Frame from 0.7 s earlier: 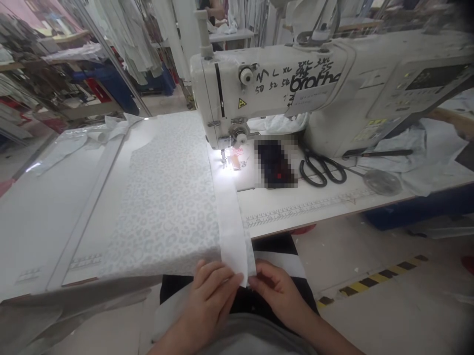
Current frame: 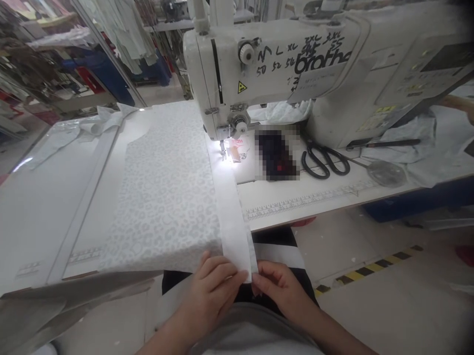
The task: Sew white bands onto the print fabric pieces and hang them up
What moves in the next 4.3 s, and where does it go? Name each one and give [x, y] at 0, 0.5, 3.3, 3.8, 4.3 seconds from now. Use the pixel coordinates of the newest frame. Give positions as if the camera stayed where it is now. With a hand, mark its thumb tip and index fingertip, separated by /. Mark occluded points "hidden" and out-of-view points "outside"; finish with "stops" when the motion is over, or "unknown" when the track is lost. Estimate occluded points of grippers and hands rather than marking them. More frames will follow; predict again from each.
right hand: [250, 274]/[256, 293] [250, 274]/[255, 290] [283, 172]/[293, 169] [284, 175]/[293, 170] [282, 216]/[283, 220]

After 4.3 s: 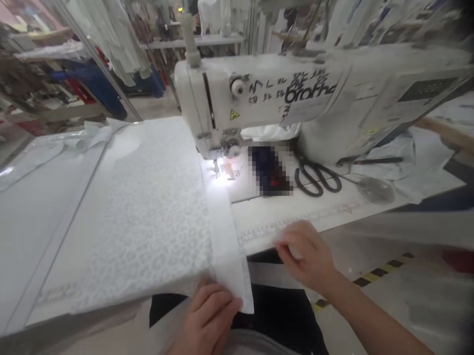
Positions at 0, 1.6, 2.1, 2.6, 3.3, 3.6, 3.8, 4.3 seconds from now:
leopard print fabric piece with white band: [164, 222] hidden hidden [158, 235] [150, 237] [153, 228] [152, 218] [148, 208]

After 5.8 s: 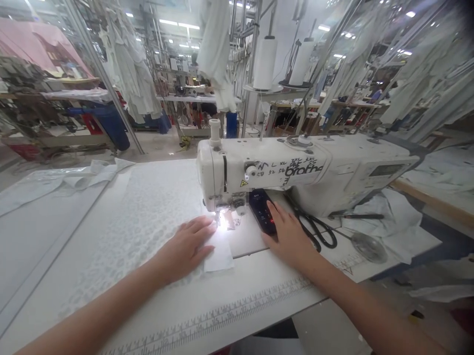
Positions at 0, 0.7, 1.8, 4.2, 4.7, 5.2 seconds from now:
leopard print fabric piece with white band: [156, 222] [149, 235] [147, 235] [138, 289] [138, 279] [139, 288]
left hand: [211, 245]/[218, 231] [213, 258]/[219, 248] [208, 277]/[222, 262] [214, 246]/[220, 232] [215, 251]/[222, 232] [216, 250]/[224, 232]
right hand: [266, 230]/[268, 202] [252, 261]/[242, 258] [239, 275]/[223, 265] [271, 245]/[256, 238] unknown

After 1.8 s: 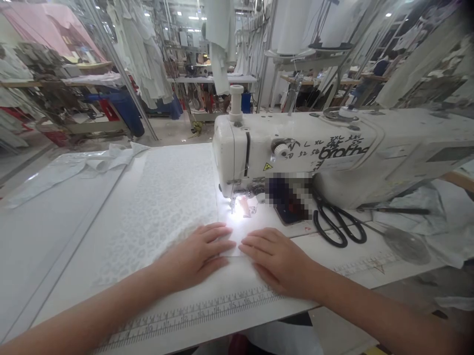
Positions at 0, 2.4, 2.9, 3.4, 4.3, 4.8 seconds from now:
leopard print fabric piece with white band: [163, 217] [157, 267] [157, 258] [158, 267] [161, 271] [161, 264]
left hand: [224, 261]/[237, 248] [230, 232]/[235, 218] [230, 236]/[237, 218] [231, 236]/[239, 218] [225, 236]/[236, 221] [223, 223]/[233, 211]
right hand: [257, 262]/[239, 251] [294, 235]/[276, 227] unknown

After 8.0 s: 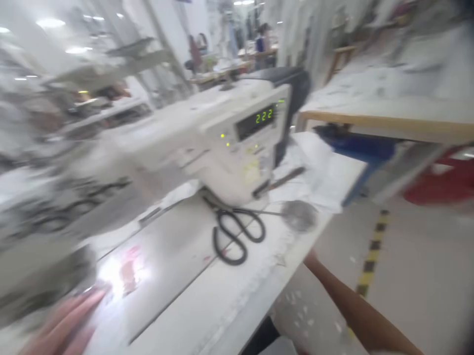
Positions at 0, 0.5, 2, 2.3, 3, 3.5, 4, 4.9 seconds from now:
black scissors: [233, 227] [233, 227] outside outside outside outside outside [220, 250]

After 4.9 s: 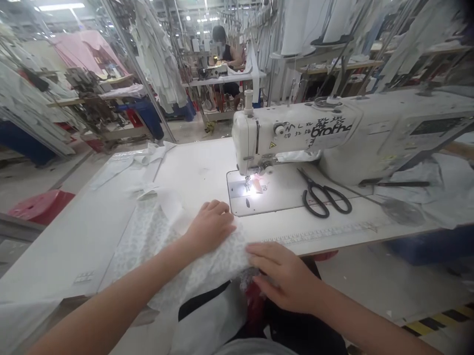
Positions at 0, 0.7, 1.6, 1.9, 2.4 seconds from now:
leopard print fabric piece with white band: [174, 256] [177, 260] [186, 286] [192, 297] [183, 352]
left hand: [232, 227]/[231, 226] [244, 259]/[252, 249] [258, 305]/[254, 306] [250, 298]/[258, 308] outside
right hand: [260, 278]/[249, 270] [262, 251]/[262, 250] [266, 269]/[281, 295] [270, 306]/[262, 296] [302, 337]/[297, 347]

